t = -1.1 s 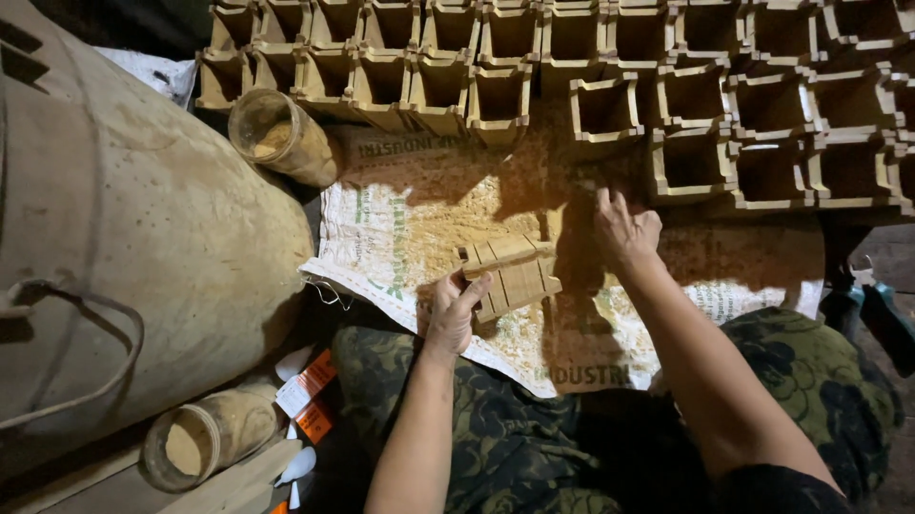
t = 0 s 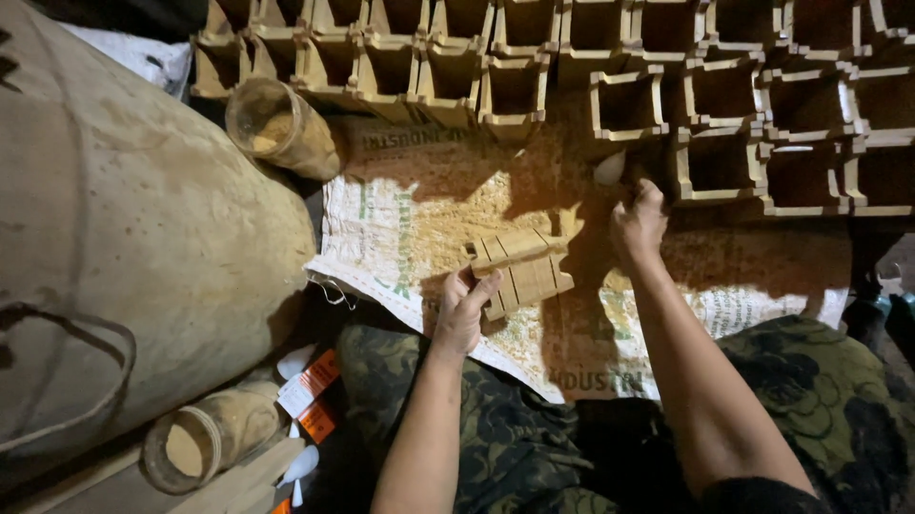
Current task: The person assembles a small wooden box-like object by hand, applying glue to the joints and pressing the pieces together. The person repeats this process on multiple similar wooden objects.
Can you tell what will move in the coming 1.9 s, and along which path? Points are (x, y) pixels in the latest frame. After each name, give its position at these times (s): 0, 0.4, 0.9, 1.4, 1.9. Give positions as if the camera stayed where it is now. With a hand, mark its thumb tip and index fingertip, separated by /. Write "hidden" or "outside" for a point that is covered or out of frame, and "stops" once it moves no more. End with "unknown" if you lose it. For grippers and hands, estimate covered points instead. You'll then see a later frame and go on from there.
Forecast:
small slotted wooden box: (519, 270) (518, 265) (525, 257) (475, 227) (523, 249)
left hand: (496, 271)/(492, 260) (490, 266)/(487, 261) (520, 289)/(508, 290) (485, 257)/(470, 240) (522, 287)/(505, 271)
right hand: (619, 204)/(635, 177) (596, 269)/(590, 244) (578, 267)/(569, 267) (562, 309)/(561, 268) (601, 283)/(594, 279)

